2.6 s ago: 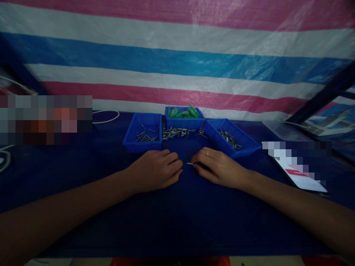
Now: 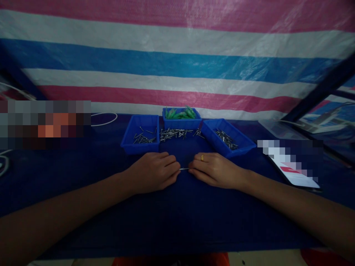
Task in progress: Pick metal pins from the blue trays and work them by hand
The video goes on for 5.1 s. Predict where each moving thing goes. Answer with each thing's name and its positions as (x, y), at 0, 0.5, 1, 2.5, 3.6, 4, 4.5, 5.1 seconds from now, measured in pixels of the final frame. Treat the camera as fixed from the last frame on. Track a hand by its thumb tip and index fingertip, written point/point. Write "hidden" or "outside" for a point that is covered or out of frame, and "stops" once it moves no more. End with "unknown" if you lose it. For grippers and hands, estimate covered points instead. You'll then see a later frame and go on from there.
left hand: (178, 172)/(174, 171) (178, 170)/(175, 170) (178, 170)/(174, 171) (177, 169)/(174, 169) (178, 167)/(171, 170) (178, 167)/(174, 166) (178, 168)/(176, 166) (181, 178)/(185, 175)

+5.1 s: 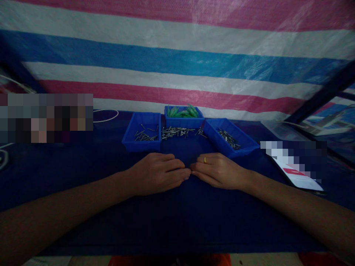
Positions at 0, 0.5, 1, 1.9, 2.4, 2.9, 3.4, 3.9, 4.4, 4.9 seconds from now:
thin metal pin: (191, 172) (188, 182) (189, 173) (189, 174) (190, 175) (190, 175) (190, 175) (190, 176) (191, 177) (193, 179)
left hand: (183, 177)/(187, 174) (183, 181)/(181, 179) (186, 174)/(181, 173) (180, 183)/(187, 182) (180, 183)/(186, 183) (180, 183)/(186, 183) (179, 183)/(186, 183) (179, 184)/(186, 184) (179, 186)/(186, 187) (180, 195)/(185, 195)

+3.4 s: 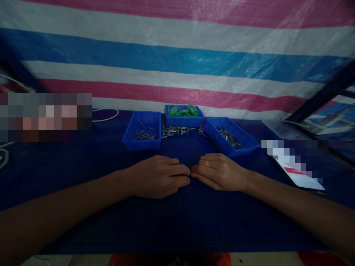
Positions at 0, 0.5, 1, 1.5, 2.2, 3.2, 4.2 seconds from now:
thin metal pin: (190, 174) (191, 175) (191, 176) (193, 178) (192, 178) (193, 178) (188, 163)
left hand: (179, 182)/(186, 183) (180, 183)/(187, 184) (179, 185)/(187, 186) (180, 195)/(186, 194) (179, 193)/(185, 192) (180, 194)/(187, 192) (180, 165)/(177, 166)
right hand: (194, 175)/(194, 174) (194, 175)/(195, 174) (194, 177)/(194, 175) (196, 179)/(194, 177) (195, 179)/(194, 176) (196, 179)/(195, 177) (195, 168)/(196, 167)

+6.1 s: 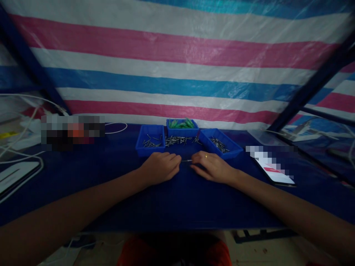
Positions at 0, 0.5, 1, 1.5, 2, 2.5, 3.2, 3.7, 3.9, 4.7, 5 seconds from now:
thin metal pin: (187, 160) (192, 148) hidden hidden hidden hidden hidden hidden hidden hidden hidden
thin metal pin: hidden hidden hidden hidden hidden (184, 158) (183, 166) (185, 163) (185, 163) (184, 169) (186, 166)
left hand: (179, 164)/(175, 166) (177, 162)/(181, 149) (176, 164)/(173, 165) (177, 164)/(173, 165) (177, 165)/(174, 165) (178, 165)/(174, 165) (179, 167)/(177, 168) (180, 166)/(178, 164) (180, 165)/(178, 165) (182, 170)/(184, 171) (183, 169)/(182, 168)
right hand: (194, 168)/(192, 167) (193, 151)/(190, 151) (188, 162)/(184, 150) (186, 155)/(187, 145) (187, 156)/(187, 148) (191, 164)/(184, 163) (190, 169)/(183, 171) (189, 166)/(186, 166) (189, 165)/(186, 164) (188, 172)/(184, 168) (187, 171)/(183, 168)

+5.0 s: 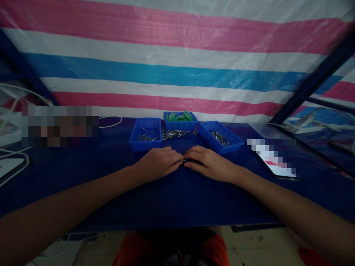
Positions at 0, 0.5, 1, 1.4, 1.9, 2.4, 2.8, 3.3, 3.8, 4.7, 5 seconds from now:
thin metal pin: (184, 160) (180, 163) (184, 159) (184, 162) (184, 165) (184, 167) (186, 167) (183, 162) stops
left hand: (181, 163)/(180, 162) (182, 166)/(181, 160) (179, 162)/(178, 160) (182, 172)/(185, 168) (179, 172)/(182, 171) (178, 170)/(181, 170) (177, 168)/(181, 167) (177, 161)/(177, 160) (177, 161)/(178, 160) (178, 166)/(177, 166) (178, 164)/(179, 162)
right hand: (185, 166)/(181, 162) (185, 164)/(183, 166) (189, 162)/(188, 163) (186, 167)/(184, 167) (187, 167)/(186, 167) stops

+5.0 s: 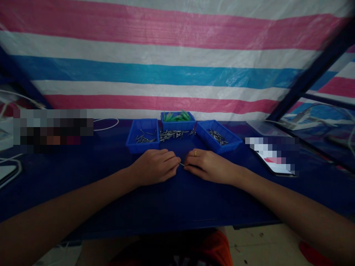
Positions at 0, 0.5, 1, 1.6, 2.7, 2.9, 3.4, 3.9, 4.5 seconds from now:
right hand: (186, 169)/(186, 170) (184, 169)/(183, 170) (184, 165)/(182, 166) (187, 165)/(184, 166) (188, 164)/(186, 164) (188, 161)/(187, 162) (188, 163)/(186, 166) stops

